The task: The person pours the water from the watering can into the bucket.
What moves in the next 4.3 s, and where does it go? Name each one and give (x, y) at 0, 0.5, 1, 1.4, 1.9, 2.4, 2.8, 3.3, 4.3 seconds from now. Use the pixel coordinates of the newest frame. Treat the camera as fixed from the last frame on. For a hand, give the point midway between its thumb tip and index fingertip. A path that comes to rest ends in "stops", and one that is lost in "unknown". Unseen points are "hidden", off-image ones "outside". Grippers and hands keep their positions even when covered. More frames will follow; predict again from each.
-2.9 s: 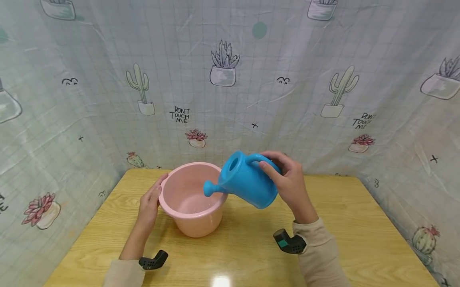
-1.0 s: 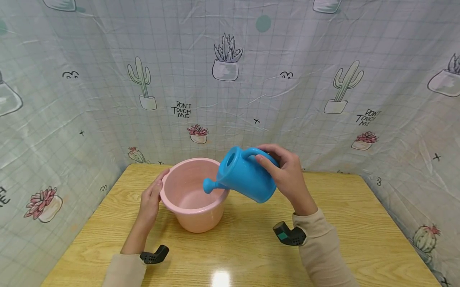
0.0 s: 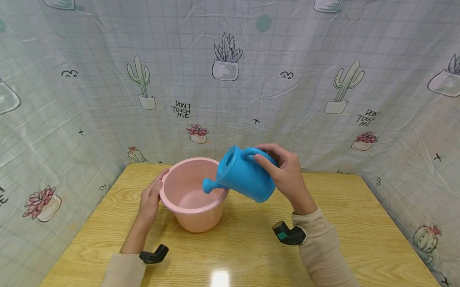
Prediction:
blue watering can: (246, 174) (246, 174) (246, 174) (247, 175) (249, 178) (251, 183) (252, 185) (257, 184) (262, 186)
right hand: (253, 154) (254, 154) (255, 153) (257, 158) (263, 164) (266, 173) (265, 179) (269, 179) (277, 184)

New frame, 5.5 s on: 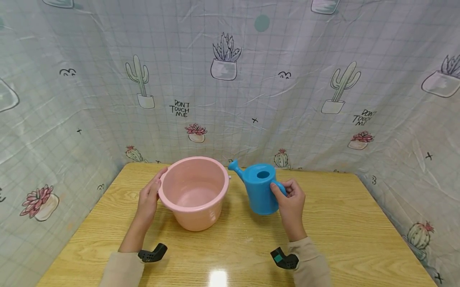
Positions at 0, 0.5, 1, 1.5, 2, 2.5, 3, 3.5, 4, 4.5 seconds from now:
blue watering can: (262, 189) (260, 191) (259, 193) (258, 195) (256, 197) stops
right hand: (274, 185) (273, 186) (271, 188) (268, 189) (267, 191) (265, 192) (266, 192) (268, 197) (269, 201) (266, 203)

